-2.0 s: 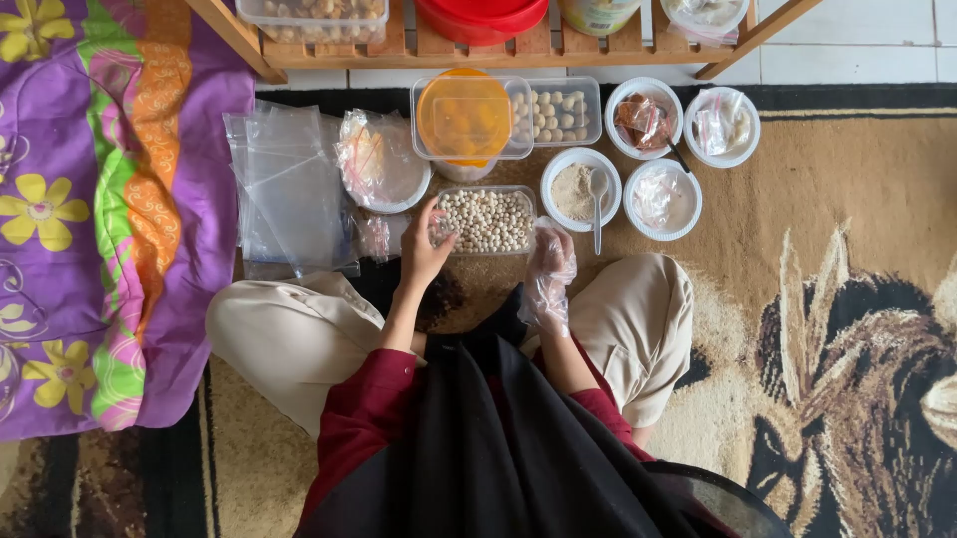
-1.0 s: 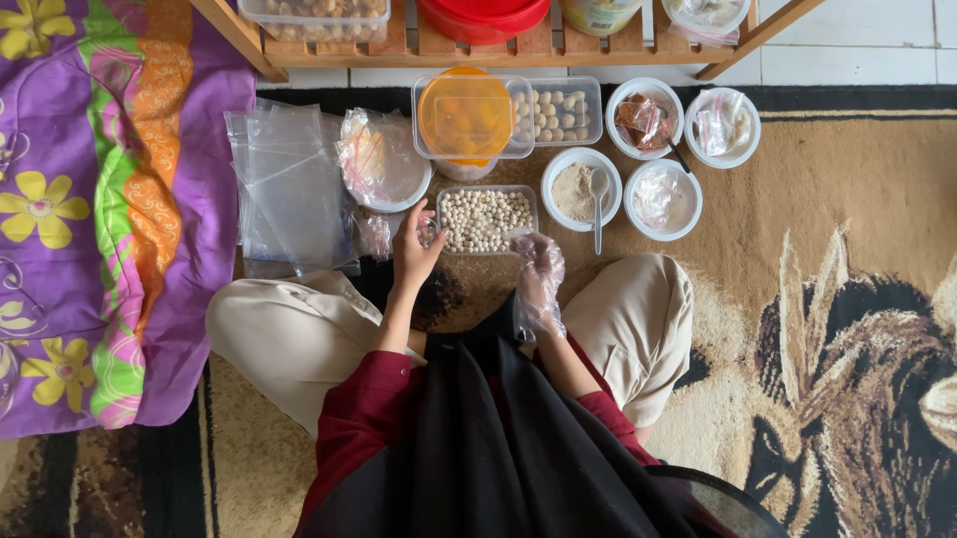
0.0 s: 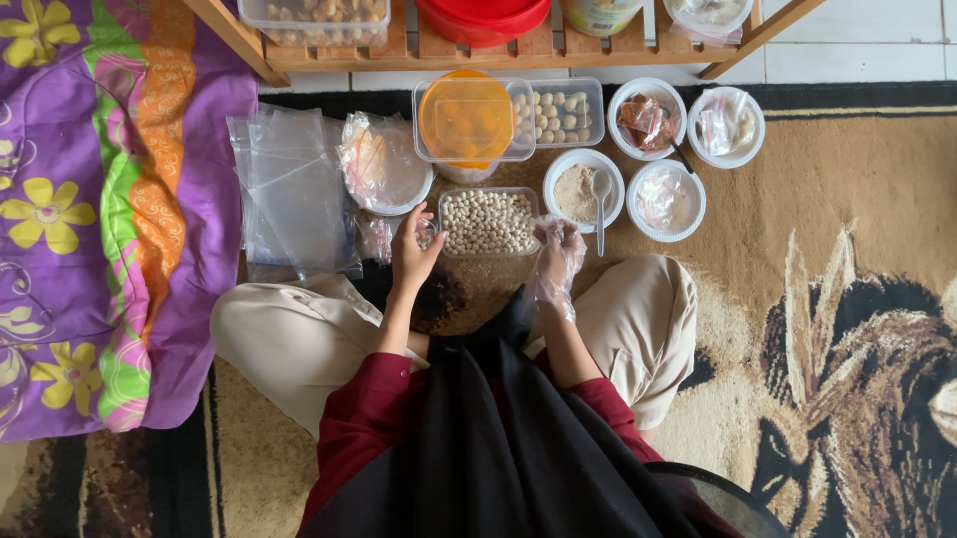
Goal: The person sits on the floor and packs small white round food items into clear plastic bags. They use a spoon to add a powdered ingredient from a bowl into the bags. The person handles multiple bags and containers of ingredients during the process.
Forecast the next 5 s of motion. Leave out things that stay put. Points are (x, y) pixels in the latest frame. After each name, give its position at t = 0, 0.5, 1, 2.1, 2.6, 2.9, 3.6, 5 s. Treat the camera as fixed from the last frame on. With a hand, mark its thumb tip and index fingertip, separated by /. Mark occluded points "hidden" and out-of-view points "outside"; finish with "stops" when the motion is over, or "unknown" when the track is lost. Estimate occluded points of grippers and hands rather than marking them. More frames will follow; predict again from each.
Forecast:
small clear bag of white balls: (426, 233) (423, 232) (424, 232) (428, 235) (427, 236) (427, 235) (426, 237) (447, 235)
left hand: (444, 235)/(424, 204) (440, 235)/(422, 203) (441, 235)/(422, 204) (446, 238)/(428, 207) (445, 239)/(427, 207) (444, 239)/(426, 208) (442, 240)/(426, 210) (468, 242)/(449, 218)
right hand: (554, 221)/(549, 218) (542, 209)/(533, 209) (536, 212)/(530, 213) (561, 222)/(553, 222) (560, 226)/(553, 224) (560, 229)/(552, 227) (569, 222)/(563, 223) (562, 225)/(560, 223)

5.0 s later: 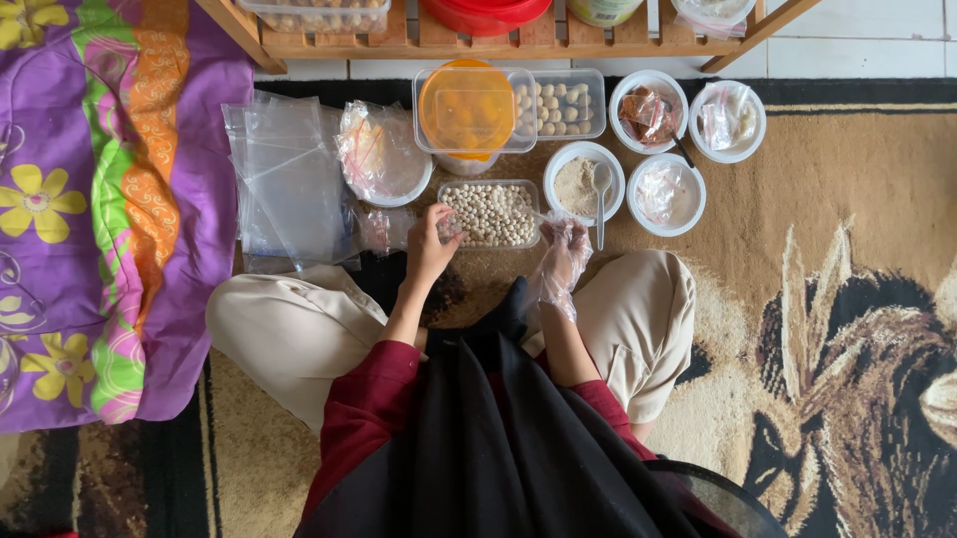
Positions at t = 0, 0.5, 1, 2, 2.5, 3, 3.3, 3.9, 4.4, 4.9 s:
right hand: (564, 218)/(562, 216) (547, 215)/(543, 218) (541, 216)/(537, 218) (533, 220)/(530, 219) (527, 223)/(524, 221) (526, 219)/(522, 220) (526, 220)/(522, 220) (526, 222)/(523, 221) (503, 243)/(495, 238) (552, 220)/(544, 222)

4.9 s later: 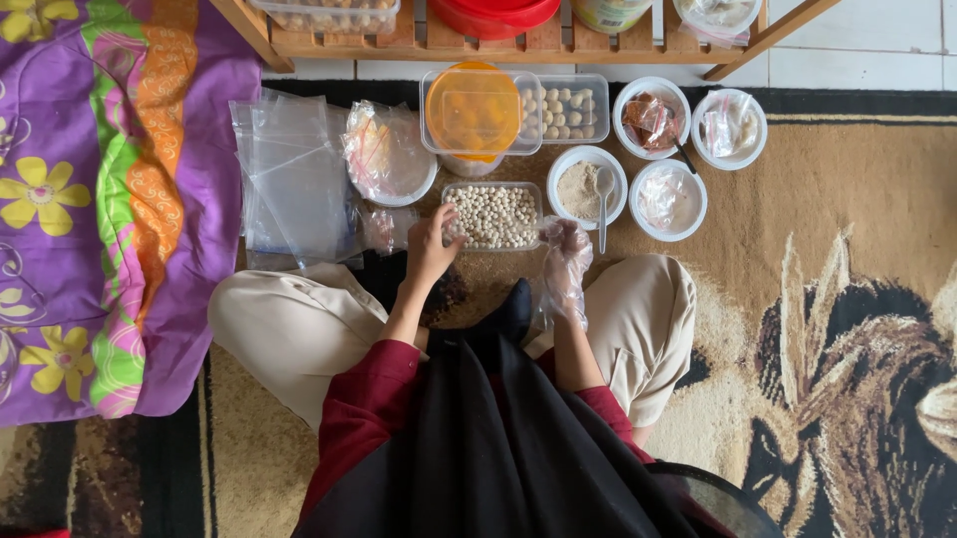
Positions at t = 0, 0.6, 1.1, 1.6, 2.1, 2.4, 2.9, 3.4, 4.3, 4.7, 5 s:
small clear bag of white balls: (452, 229) (453, 229) (453, 230) (453, 229) (442, 225) (401, 227) (365, 229) (368, 230) (375, 234) (402, 239) (442, 236)
clear rectangular plastic lid: (481, 112) (481, 112) (481, 112) (481, 112) (481, 112) (481, 111) (485, 133) (501, 216) (492, 220) (485, 224) (483, 237)
left hand: (465, 238)/(453, 204) (464, 240)/(454, 204) (463, 242)/(454, 205) (465, 241)/(455, 205) (458, 234)/(440, 199) (408, 224)/(390, 196) (345, 225)/(331, 198) (345, 223)/(332, 199) (361, 232)/(353, 202) (379, 224)/(382, 194) (423, 233)/(428, 191)
right hand: (555, 221)/(547, 223) (558, 224)/(547, 221) (562, 222)/(552, 220) (558, 223)/(550, 222) (554, 226)/(547, 218) (495, 156)/(488, 137) (516, 177)/(512, 180) (517, 257)/(514, 266) (458, 230)/(470, 212) (448, 233)/(445, 215) (437, 247)/(454, 218)

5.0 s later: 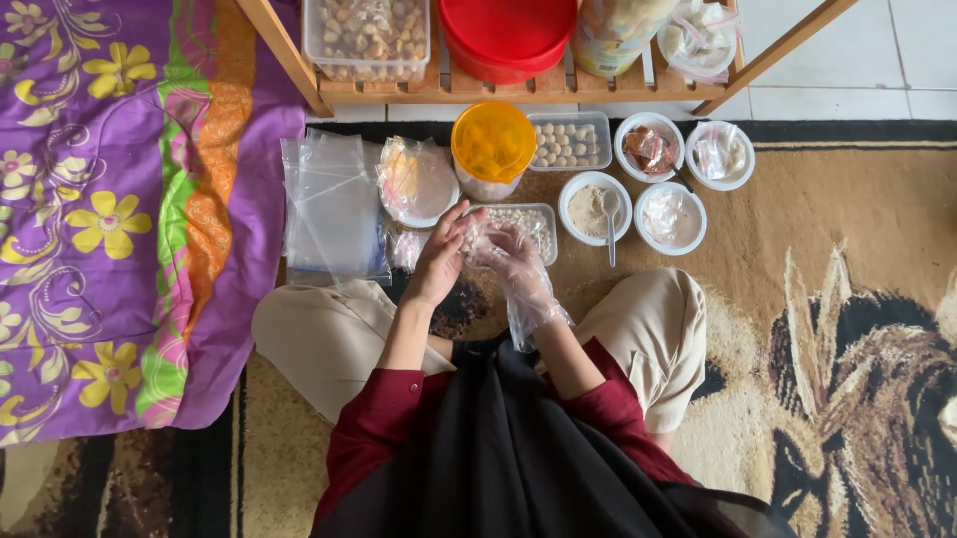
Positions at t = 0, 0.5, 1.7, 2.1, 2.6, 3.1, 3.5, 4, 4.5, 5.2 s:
small clear bag of white balls: (477, 239) (505, 257) (527, 258) (532, 259) (534, 257) (534, 260) (537, 265) (563, 285) (568, 258) (554, 201)
left hand: (462, 235)/(464, 201) (499, 252)/(495, 237) (514, 256)/(511, 250) (510, 265)/(519, 257) (512, 264)/(513, 262) (515, 267)/(517, 267) (518, 267)/(518, 269) (545, 284)/(546, 284) (500, 274)/(495, 253) (447, 259)/(437, 236)
right hand: (473, 248)/(487, 223) (491, 266)/(505, 256) (563, 255)/(553, 221) (530, 262)/(535, 265) (526, 269)/(533, 272) (520, 273)/(528, 272) (531, 266)/(542, 271) (565, 284)/(569, 287) (545, 260)/(552, 262) (538, 201)/(543, 191)

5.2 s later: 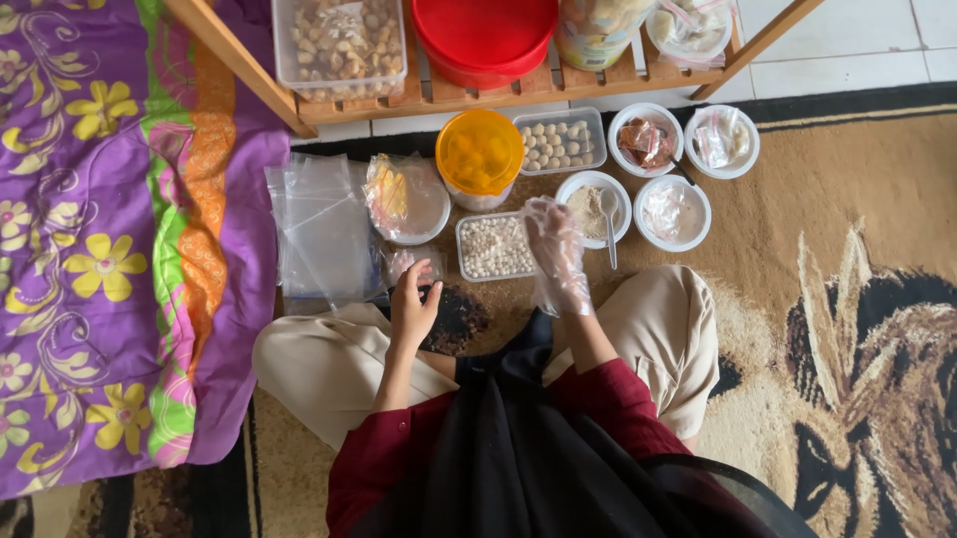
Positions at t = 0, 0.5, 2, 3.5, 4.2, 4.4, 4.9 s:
small clear bag of white balls: (544, 218) (691, 208) hidden hidden hidden hidden hidden
small clear zip bag for powder: hidden hidden (621, 253) (510, 328) (534, 367) (552, 326) (542, 251)
left hand: (440, 286)/(428, 263) (480, 261)/(473, 238) (648, 277)/(642, 220) (532, 340)/(513, 310) (588, 374)/(552, 343) (593, 322)/(570, 295) (558, 257)/(546, 230)
right hand: (527, 220)/(532, 208) (684, 201)/(689, 203) (634, 249)/(631, 237) (520, 320)/(528, 320) (529, 372)/(550, 349) (554, 315)/(570, 314) (623, 261)/(617, 261)

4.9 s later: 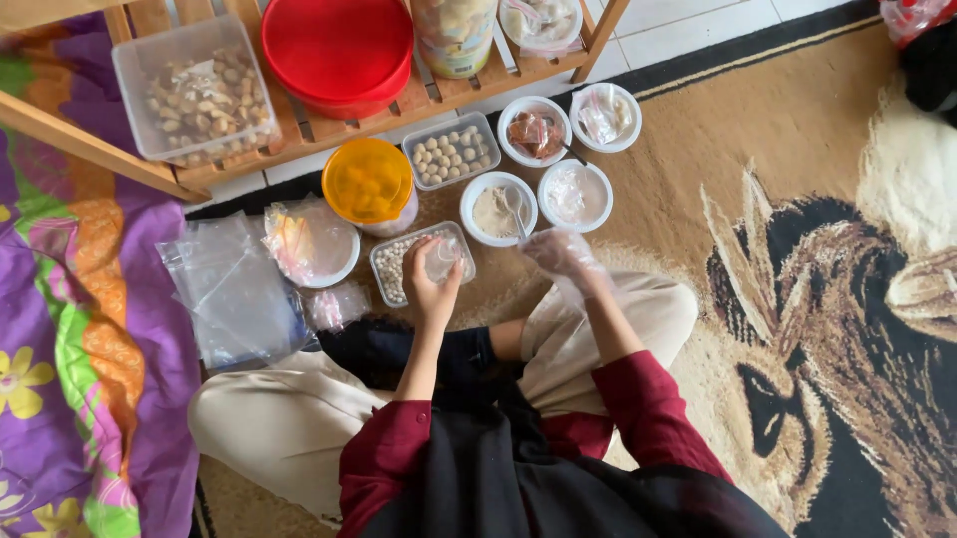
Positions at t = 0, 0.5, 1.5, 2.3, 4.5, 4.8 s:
small clear zip bag for powder: (441, 260) (464, 230) (467, 225) (465, 218) (491, 195) (487, 192)
clear plastic spoon: (517, 220) (527, 219) (509, 201) (528, 206) (505, 205) (504, 205)
left hand: (458, 262)/(438, 239) (481, 233)/(463, 212) (484, 227)/(464, 206) (478, 225)/(463, 201) (502, 199)/(487, 175) (499, 196)/(482, 171)
right hand: (528, 249)/(524, 250) (542, 232)/(541, 230) (522, 182)/(520, 176) (564, 180)/(563, 184) (522, 195)/(519, 183) (519, 198)/(518, 181)

